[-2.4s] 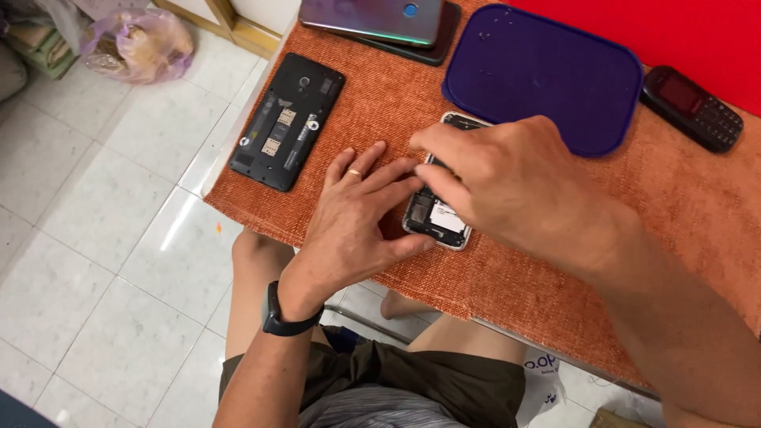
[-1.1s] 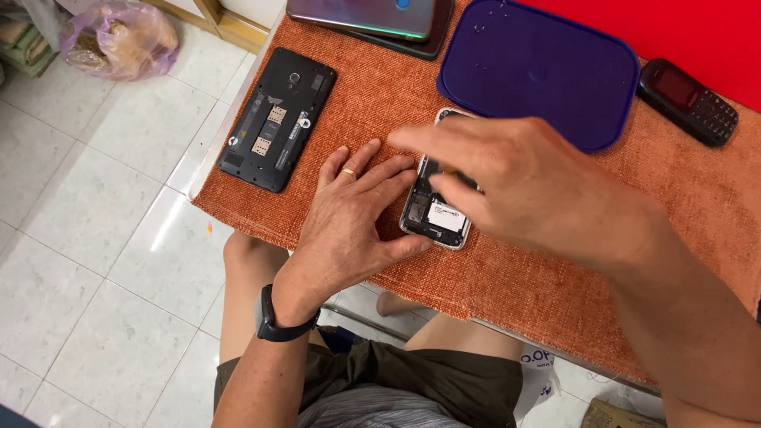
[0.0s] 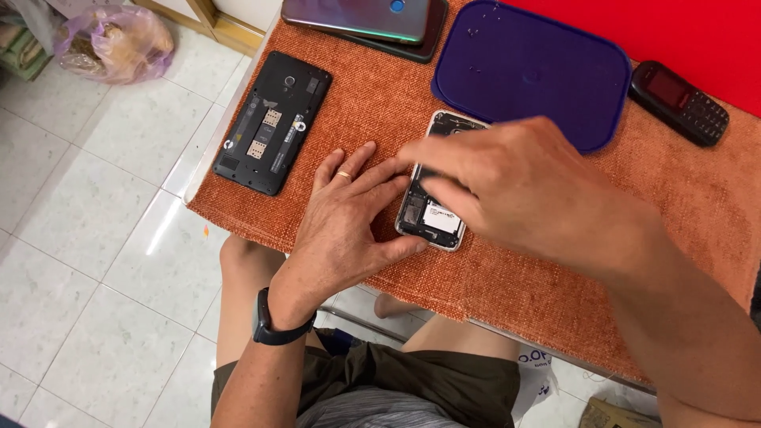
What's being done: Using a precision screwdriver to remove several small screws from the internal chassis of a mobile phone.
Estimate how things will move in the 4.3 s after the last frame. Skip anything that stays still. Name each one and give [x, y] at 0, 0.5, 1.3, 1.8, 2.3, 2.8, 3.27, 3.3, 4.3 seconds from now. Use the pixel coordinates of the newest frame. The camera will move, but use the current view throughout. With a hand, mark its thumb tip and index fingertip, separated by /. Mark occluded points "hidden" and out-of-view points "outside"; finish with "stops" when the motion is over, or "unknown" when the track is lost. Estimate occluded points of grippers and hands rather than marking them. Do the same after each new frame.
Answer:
right hand: [432, 180]/[396, 153] [428, 175]/[391, 151] [428, 174]/[392, 141] [427, 179]/[393, 162] [432, 183]/[384, 155] [429, 166]/[411, 159] [426, 188]/[377, 166] [423, 179]/[399, 168] [430, 196]/[369, 164]

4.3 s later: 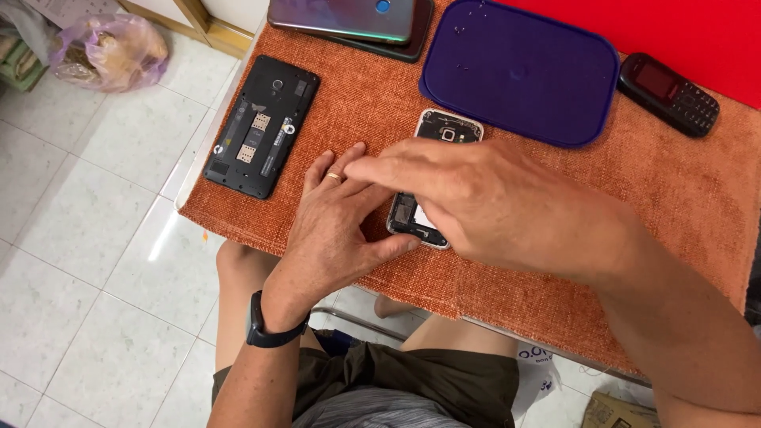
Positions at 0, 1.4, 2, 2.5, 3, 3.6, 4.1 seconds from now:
right hand: [415, 196]/[352, 166] [417, 177]/[370, 146] [417, 188]/[367, 152] [420, 186]/[375, 146] [414, 192]/[371, 165] [422, 202]/[368, 164] [409, 181]/[384, 152]

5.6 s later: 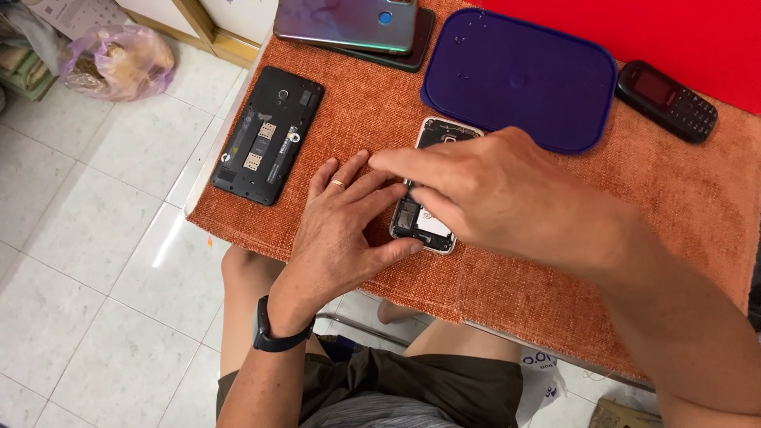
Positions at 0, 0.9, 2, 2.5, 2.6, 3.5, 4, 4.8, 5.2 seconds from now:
right hand: [418, 181]/[374, 153] [426, 185]/[379, 152] [413, 182]/[395, 179] [417, 189]/[367, 176] [420, 180]/[388, 177] [422, 197]/[365, 169] [410, 186]/[386, 182] [392, 219]/[391, 169] [412, 170]/[401, 159]

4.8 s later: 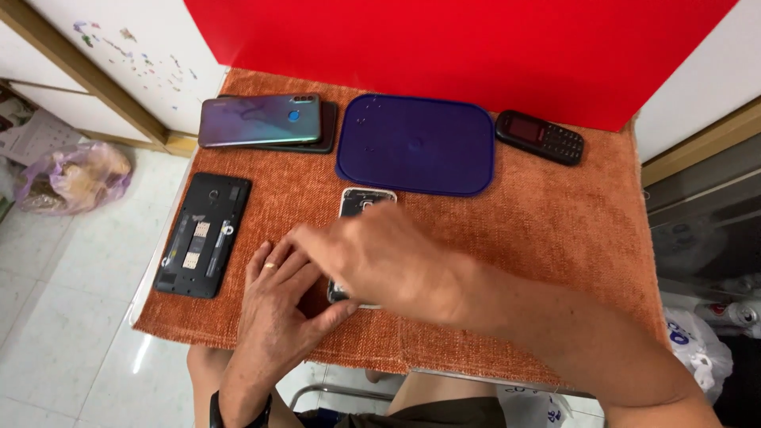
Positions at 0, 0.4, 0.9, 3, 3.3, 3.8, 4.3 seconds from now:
gold precision screwdriver: hidden hidden hidden hidden hidden [353, 227] [434, 224]
left hand: [355, 306]/[338, 263] [353, 304]/[333, 250] [352, 305]/[335, 254] outside/[321, 417] [364, 309]/[329, 266] [379, 311]/[339, 260] [371, 297]/[327, 240]
right hand: [313, 288]/[300, 246] [318, 243]/[307, 236] [327, 268]/[273, 255] [327, 250]/[304, 235] [346, 284]/[297, 254] [311, 260]/[284, 236] [438, 218]/[432, 198]

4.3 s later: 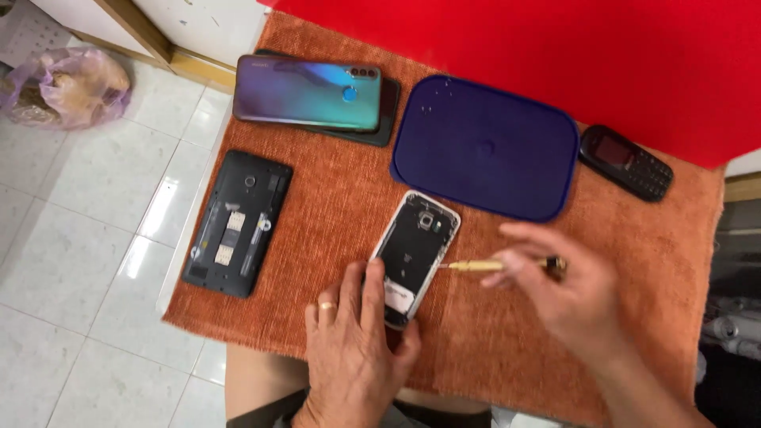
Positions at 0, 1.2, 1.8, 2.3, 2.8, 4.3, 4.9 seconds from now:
white-rimmed phone with exposed chassis: [411, 258] [316, 215] stops
black phone with exposed SIM slots: [238, 222] [238, 222] [242, 219] [208, 271] [418, 298] [436, 287] [435, 285]
gold precision screwdriver: [497, 265] [484, 294] [481, 293] [481, 294] [518, 267] [539, 136] [544, 106]
left hand: [411, 321]/[374, 259] [304, 241]/[271, 194] [262, 268]/[205, 199] [205, 294]/[188, 251] [412, 320]/[409, 283] [437, 362]/[428, 320] [438, 361]/[430, 324]
right hand: [504, 261]/[499, 233] [489, 286]/[478, 254] [485, 286]/[478, 246] [483, 288]/[475, 246] [529, 265]/[510, 237] [543, 128]/[566, 78] [550, 96]/[575, 52]

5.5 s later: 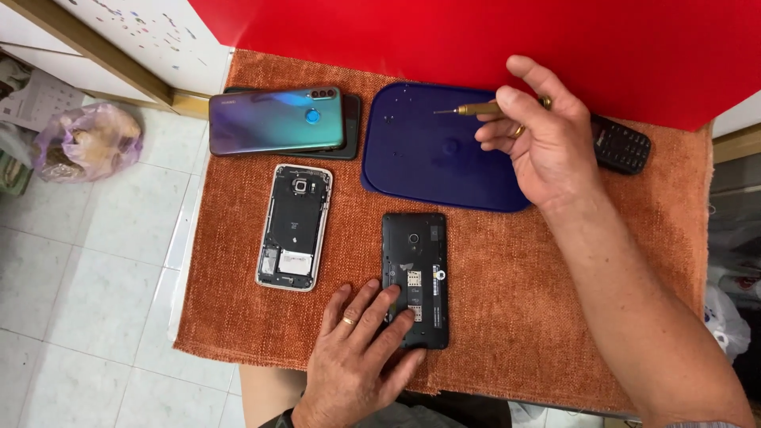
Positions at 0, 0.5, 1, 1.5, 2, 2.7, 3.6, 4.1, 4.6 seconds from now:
gold precision screwdriver: [491, 108] [498, 107] [498, 90] [468, 89] [477, 92] [498, 176] [454, 212] [444, 208] [444, 208]
right hand: [501, 92]/[505, 60] [508, 92]/[511, 65] [503, 71]/[516, 41] [464, 75]/[476, 46] [479, 78]/[491, 50] [511, 157]/[507, 138] [452, 203]/[461, 174] [439, 201]/[447, 173] [438, 201]/[448, 171]

